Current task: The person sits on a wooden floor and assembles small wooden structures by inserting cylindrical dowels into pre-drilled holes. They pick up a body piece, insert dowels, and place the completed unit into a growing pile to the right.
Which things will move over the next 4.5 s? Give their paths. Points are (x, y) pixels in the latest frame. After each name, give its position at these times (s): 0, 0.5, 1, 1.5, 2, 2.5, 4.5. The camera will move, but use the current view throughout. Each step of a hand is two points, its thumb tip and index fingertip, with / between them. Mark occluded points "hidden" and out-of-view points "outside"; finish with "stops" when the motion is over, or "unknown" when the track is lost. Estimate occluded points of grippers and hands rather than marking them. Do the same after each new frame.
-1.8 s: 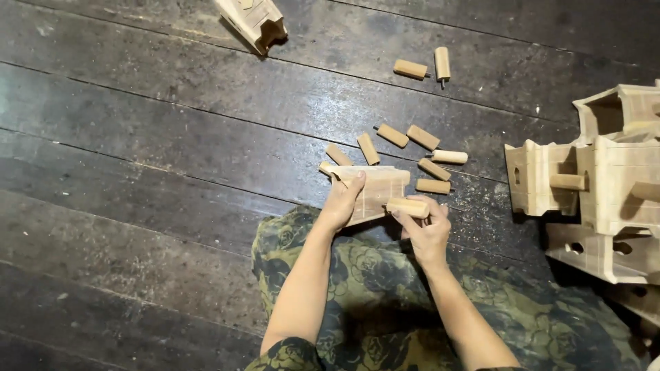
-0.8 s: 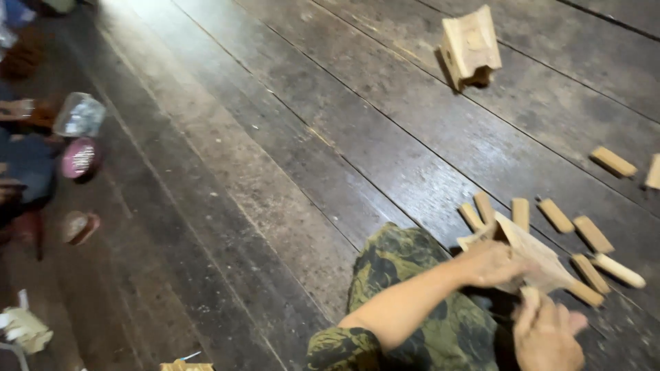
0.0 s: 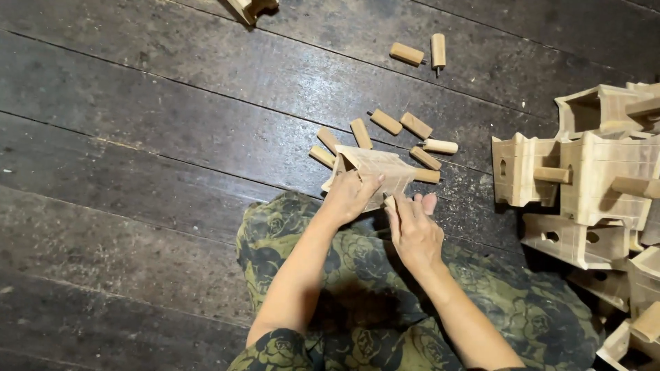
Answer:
wooden dowel with screw: (392, 206) (399, 210) (396, 210) (392, 205) (399, 208) (401, 211) (401, 221)
left hand: (383, 179)/(370, 197) (389, 185)/(374, 195) (397, 187)/(378, 200) (392, 187)/(375, 204) (398, 188)/(380, 202) (392, 190)/(375, 207) (401, 197)/(376, 209)
right hand: (386, 208)/(393, 192) (390, 206)/(396, 207) (404, 209)/(397, 198) (390, 211)/(401, 185) (405, 193)/(415, 196) (406, 197)/(400, 208) (408, 204)/(396, 215)

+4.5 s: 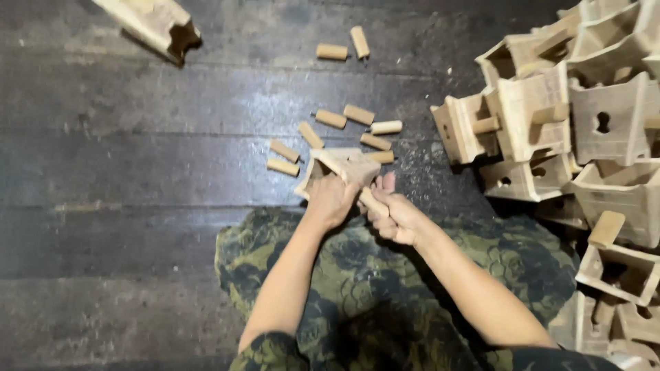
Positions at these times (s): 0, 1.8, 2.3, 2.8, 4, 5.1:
right hand: (376, 186)/(368, 199) (367, 197)/(372, 204) (369, 199)/(369, 218) (377, 188)/(367, 206) (368, 201)/(368, 186) (372, 181)/(368, 196)

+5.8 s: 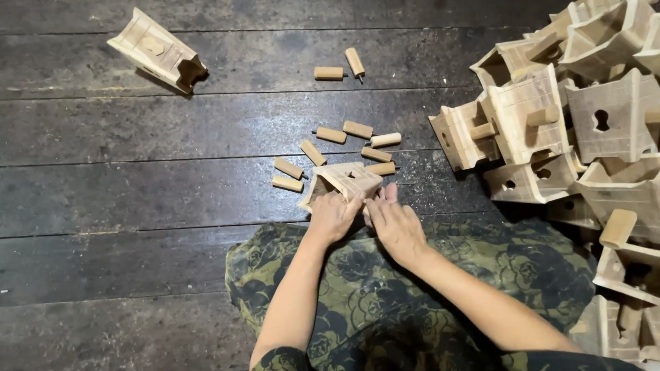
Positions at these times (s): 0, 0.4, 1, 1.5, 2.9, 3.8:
hollow wooden body piece: (342, 183) (341, 187) (347, 189) (353, 205) (355, 214) (340, 198)
wooden dowel with screw: (368, 208) (368, 209) (372, 215) (373, 211) (353, 187) (359, 189)
left hand: (364, 195)/(345, 212) (360, 195)/(346, 214) (367, 201)/(349, 217) (354, 191)/(346, 206) (334, 181)/(340, 187) (333, 179)/(337, 191)
right hand: (371, 222)/(369, 198) (367, 205)/(370, 205) (365, 208)/(380, 209) (371, 192)/(372, 212) (349, 187)/(337, 175) (359, 181)/(354, 164)

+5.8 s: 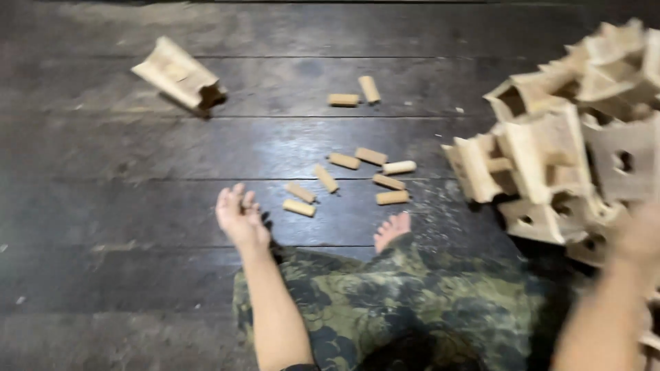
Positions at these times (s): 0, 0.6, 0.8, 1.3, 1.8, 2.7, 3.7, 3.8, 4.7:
hollow wooden body piece: (180, 77) (180, 77) (169, 59) (288, 161) (287, 200) (321, 207) (334, 210) (335, 211) (348, 207)
wooden dowel with screw: (371, 156) (371, 156) (371, 156) (371, 156) (371, 156) (379, 171) (358, 227) (360, 229) (373, 228)
left hand: (231, 192)/(224, 190) (218, 193)/(221, 182) (210, 191)/(212, 182) (226, 183)/(245, 180) (267, 195)/(273, 195) (309, 196)/(317, 201) (341, 215)/(344, 216) (344, 216)/(345, 220) (368, 212)/(350, 231)

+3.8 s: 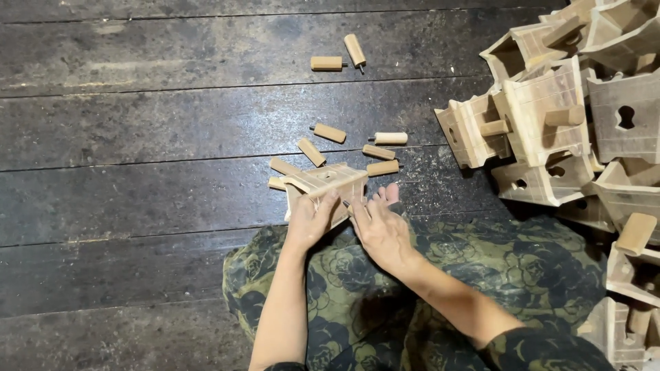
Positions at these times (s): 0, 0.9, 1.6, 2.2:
hollow wooden body piece: (326, 192) (340, 186) stops
wooden dowel with screw: (354, 209) (367, 208) stops
left hand: (336, 195)/(337, 199) (362, 190)/(343, 211) (365, 193)/(341, 211) (358, 196)/(336, 211)
right hand: (352, 212)/(354, 193) (362, 207)/(375, 192) (357, 200)/(379, 188) (364, 199)/(363, 204)

